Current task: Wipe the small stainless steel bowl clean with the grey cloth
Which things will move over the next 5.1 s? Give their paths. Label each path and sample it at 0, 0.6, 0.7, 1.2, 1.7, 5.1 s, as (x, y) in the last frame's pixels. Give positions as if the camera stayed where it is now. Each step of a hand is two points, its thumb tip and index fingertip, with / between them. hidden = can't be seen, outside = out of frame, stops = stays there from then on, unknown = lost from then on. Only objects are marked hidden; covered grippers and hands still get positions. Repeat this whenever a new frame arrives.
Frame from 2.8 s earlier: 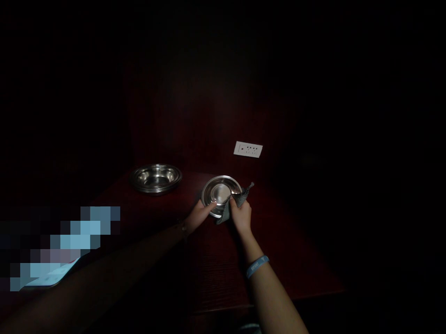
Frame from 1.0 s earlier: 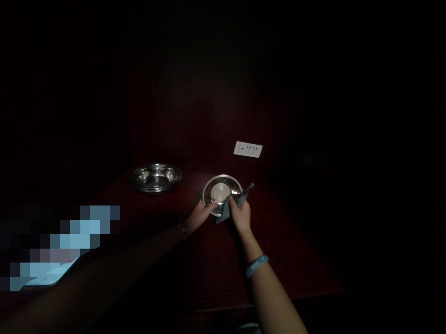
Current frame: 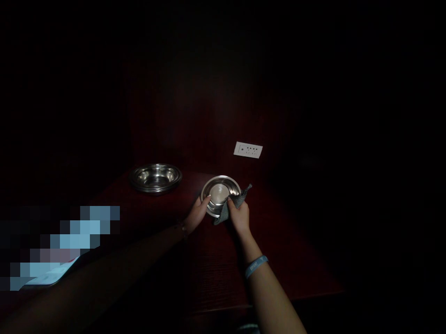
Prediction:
left hand: (211, 194)/(212, 191) (219, 204)/(217, 191) (217, 203)/(216, 191) (215, 202)/(214, 193) (219, 204)/(215, 189) (210, 190)/(212, 189)
right hand: (229, 197)/(226, 198) (230, 197)/(228, 198) (230, 197)/(227, 198) (229, 198)/(228, 199) (230, 197)/(229, 196) (221, 206)/(219, 204)

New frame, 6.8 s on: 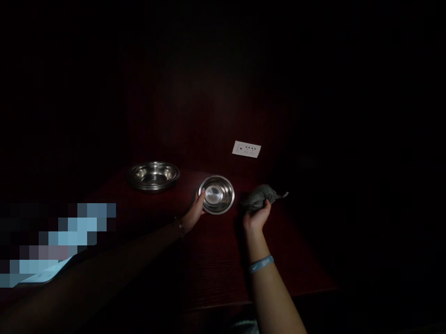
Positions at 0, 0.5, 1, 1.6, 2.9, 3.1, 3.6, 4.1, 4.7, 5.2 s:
small stainless steel bowl: (216, 195) (217, 196) (218, 198) (220, 198) (225, 193) (225, 192) (223, 197) (224, 192) (219, 194) (217, 199)
grey cloth: (261, 197) (226, 182) (230, 192) (232, 197) (234, 198) (233, 197) (236, 197) (234, 198) (239, 194) (230, 196)
right hand: (265, 198)/(262, 193) (233, 191)/(224, 190) (229, 194)/(236, 185) (229, 196)/(232, 195) (231, 194)/(233, 194) (230, 194)/(232, 193) (233, 194)/(235, 192) (232, 194)/(233, 193) (240, 190)/(239, 191) (242, 190)/(242, 188)

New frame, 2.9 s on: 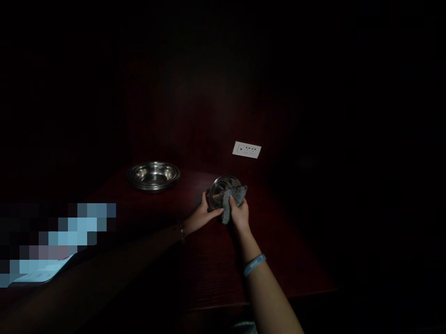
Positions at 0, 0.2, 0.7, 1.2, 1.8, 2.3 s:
small stainless steel bowl: (224, 194) (224, 193) (222, 198) (223, 193) (218, 195) (216, 199)
left hand: (223, 208)/(217, 191) (222, 208)/(220, 192) (214, 202)/(217, 192) (223, 206)/(217, 189) (210, 195)/(211, 192) (208, 194)/(210, 193)
right hand: (230, 195)/(232, 195) (229, 195)/(231, 194) (232, 195)/(234, 193) (231, 195)/(232, 194) (239, 192)/(238, 192) (241, 191)/(241, 189)

